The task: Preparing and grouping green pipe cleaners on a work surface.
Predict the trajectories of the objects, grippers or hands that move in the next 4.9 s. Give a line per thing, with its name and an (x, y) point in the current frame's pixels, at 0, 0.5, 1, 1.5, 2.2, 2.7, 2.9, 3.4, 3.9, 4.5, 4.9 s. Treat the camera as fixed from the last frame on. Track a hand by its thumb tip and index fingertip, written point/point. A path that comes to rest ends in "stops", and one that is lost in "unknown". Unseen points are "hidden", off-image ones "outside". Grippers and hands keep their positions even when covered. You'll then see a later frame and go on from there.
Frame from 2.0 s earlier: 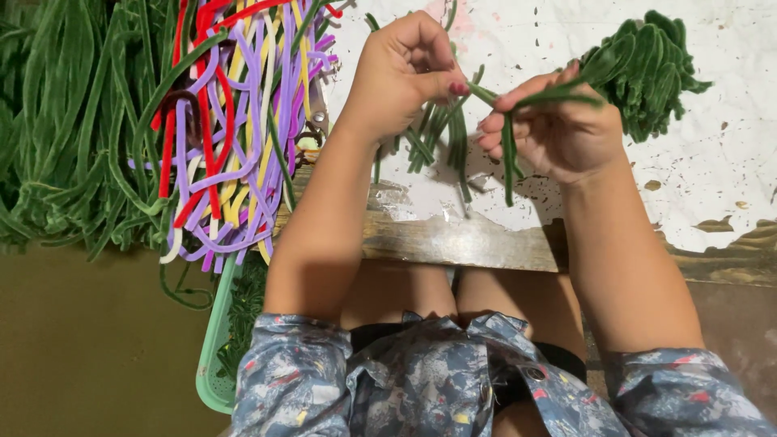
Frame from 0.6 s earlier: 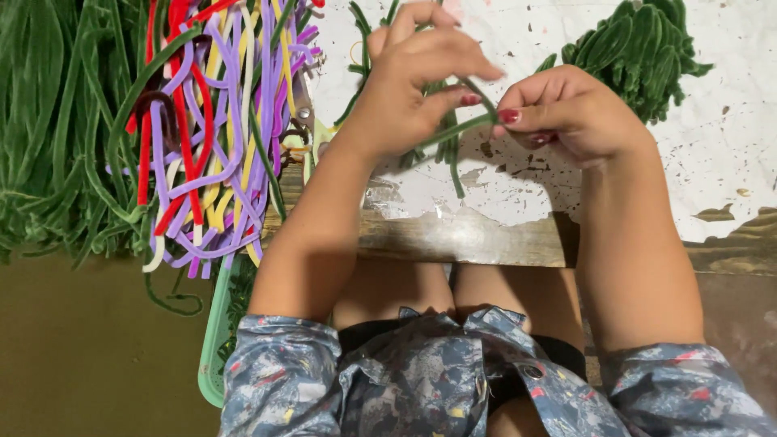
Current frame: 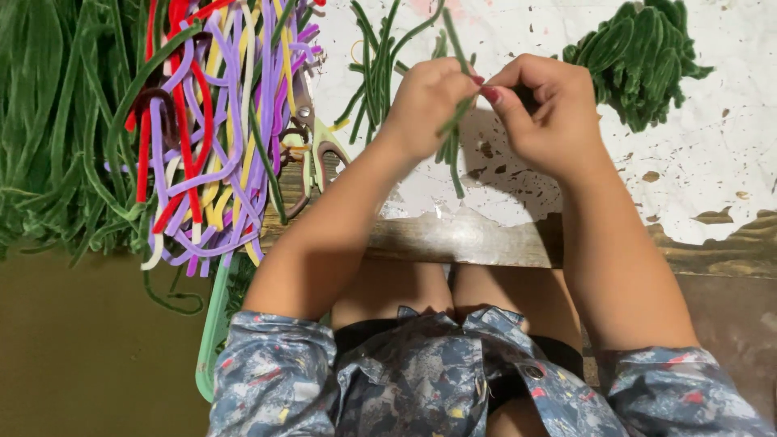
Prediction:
green pipe cleaner bunch: (470, 85) (489, 81) (495, 99) (491, 92) (495, 96) (484, 98) (488, 90) (503, 112) (542, 78) (544, 72) (555, 51)
left hand: (475, 76)/(470, 103) (489, 83)/(491, 45) (481, 71)/(486, 79) (487, 90)/(485, 38) (474, 100)/(477, 112) (505, 106)/(472, 123) (501, 103)/(501, 118) (483, 154)/(474, 178) (509, 97)/(516, 59) (494, 87)/(506, 76) (503, 89)/(506, 97)
right hand: (489, 88)/(489, 98) (499, 80)/(500, 85) (534, 99)/(475, 72) (495, 86)/(500, 76) (495, 67)/(509, 83) (491, 74)/(499, 73) (500, 62)/(506, 60) (467, 101)/(473, 155) (532, 50)/(537, 100) (518, 62)/(525, 100) (571, 34)/(575, 85)

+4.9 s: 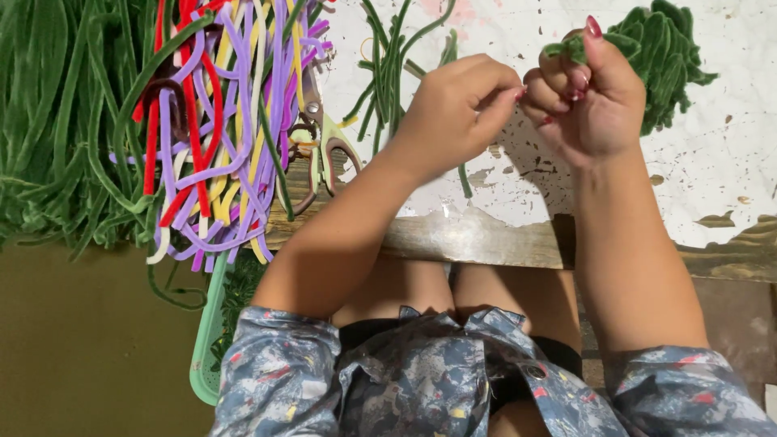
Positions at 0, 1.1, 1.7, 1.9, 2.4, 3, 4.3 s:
green pipe cleaner bunch: (568, 53) (546, 78) (545, 91) (555, 74) (547, 86) (551, 66) (559, 85)
left hand: (516, 89)/(518, 97) (506, 90)/(496, 102) (496, 112)/(493, 119) (493, 53)/(501, 60) (511, 104)/(510, 115) (520, 89)/(515, 70) (513, 128)/(501, 140)
right hand: (584, 37)/(587, 87) (516, 65)/(534, 111) (517, 89)/(521, 123) (526, 66)/(534, 104) (520, 72)/(537, 115) (527, 50)/(539, 101) (525, 93)/(510, 114)

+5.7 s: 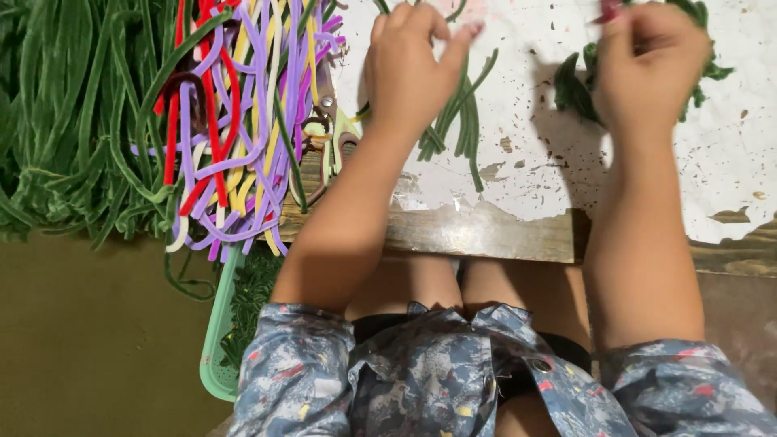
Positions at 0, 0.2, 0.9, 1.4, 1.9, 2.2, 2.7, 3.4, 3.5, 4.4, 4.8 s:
green pipe cleaner bunch: (619, 12) (684, 16) hidden hidden hidden hidden hidden hidden hidden hidden hidden
green pipe cleaner bunch: hidden hidden (495, 57) (506, 65) (525, 61) (513, 70) (484, 47) (511, 60) (525, 56) (528, 95) (516, 103)
left hand: (476, 24)/(443, 47) (468, 82)/(432, 86) (487, 74)/(497, 78) (485, 80)/(508, 86) (504, 71)/(531, 36) (498, 94)/(498, 78) (486, 58)/(484, 61) (503, 75)/(492, 72) (486, 63)/(501, 58) (502, 84)/(495, 46) (494, 65)/(469, 41)
right hand: (612, 6)/(601, 26) (681, 16)/(698, 64) (499, 61)/(499, 64) (497, 62)/(495, 53) (536, 35)/(527, 40) (522, 43)/(518, 46) (547, 29)/(511, 29) (505, 61)/(500, 52) (527, 48)/(522, 42) (518, 122)/(507, 73) (589, 98)/(503, 101)

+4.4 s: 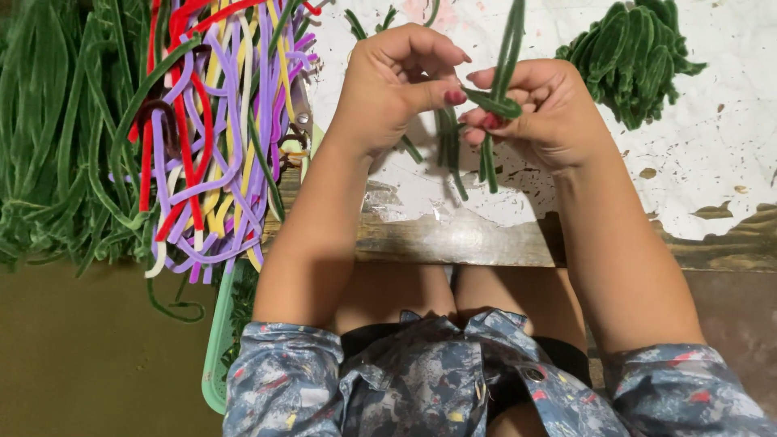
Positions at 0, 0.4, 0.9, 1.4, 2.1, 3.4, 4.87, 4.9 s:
green pipe cleaner bunch: (497, 103) (482, 113) (469, 94) (474, 77) (484, 99) (482, 87) (474, 100) (476, 98)
left hand: (468, 94)/(458, 58) (462, 76)/(433, 55) (431, 47)/(418, 48) (446, 67)/(488, 65) (465, 73)/(493, 82) (486, 90)/(496, 59) (462, 94)/(467, 77) (464, 95)/(466, 78)
right hand: (489, 131)/(475, 82) (550, 107)/(468, 113) (470, 108)/(471, 66) (486, 90)/(478, 102) (499, 99)/(490, 111) (488, 84)/(485, 95) (480, 91)/(493, 98) (481, 91)/(494, 99)

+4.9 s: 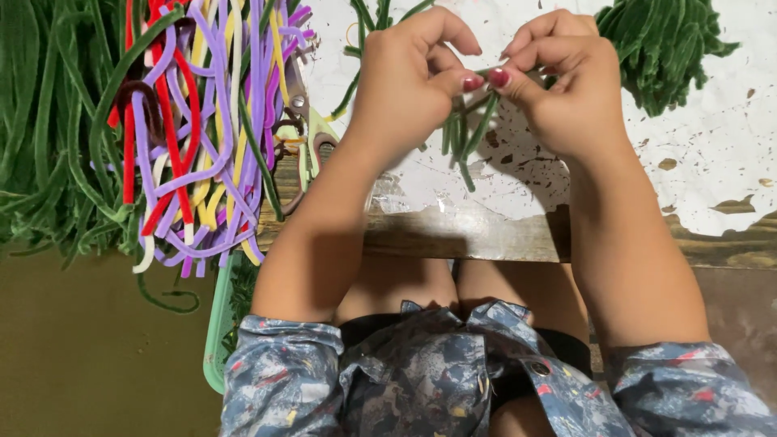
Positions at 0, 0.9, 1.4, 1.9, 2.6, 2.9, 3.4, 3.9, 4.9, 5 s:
green pipe cleaner bunch: (486, 80) (483, 86) (484, 81) (488, 80) (478, 87) (472, 101) (472, 104) (498, 107) (499, 124) (497, 121)
left hand: (473, 78)/(476, 59) (459, 92)/(462, 108) (455, 83)/(456, 79) (491, 99)/(485, 122) (456, 103)/(443, 113) (496, 110)/(462, 122) (495, 104)/(494, 123) (503, 132)/(478, 165) (508, 153)/(480, 193) (501, 153)/(479, 191)
right hand: (490, 72)/(505, 81) (489, 76)/(505, 87) (499, 81)/(508, 96) (498, 56)/(502, 64) (481, 73)/(494, 64) (477, 68)/(488, 67) (484, 56)/(496, 60) (524, 56)/(507, 75) (494, 77)/(514, 122) (481, 93)/(520, 147)

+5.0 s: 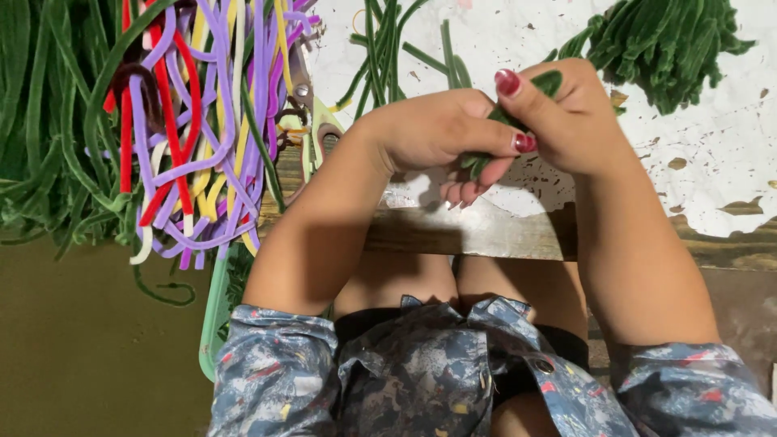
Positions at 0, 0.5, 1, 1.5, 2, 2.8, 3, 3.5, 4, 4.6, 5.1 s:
green pipe cleaner bunch: (512, 114) (530, 101) (574, 52) (589, 43) (576, 43) (588, 35) (569, 44) (600, 40) (568, 48) (574, 39) (551, 62)
left hand: (516, 148)/(491, 186) (518, 153)/(489, 189) (540, 83)/(540, 35) (541, 77)/(545, 46) (526, 71)/(529, 69) (519, 59)/(512, 57) (518, 54)/(512, 57) (548, 69)/(535, 93) (516, 46)/(516, 56) (519, 56)/(533, 39) (512, 80)/(507, 93)
right hand: (498, 84)/(534, 142) (505, 79)/(504, 132) (558, 14)/(573, 61) (573, 3)/(590, 36) (559, 21)/(556, 68) (565, 10)/(575, 50) (539, 30)/(548, 88) (595, 8)/(565, 61) (537, 32)/(554, 91) (553, 14)/(557, 67) (519, 51)/(539, 102)

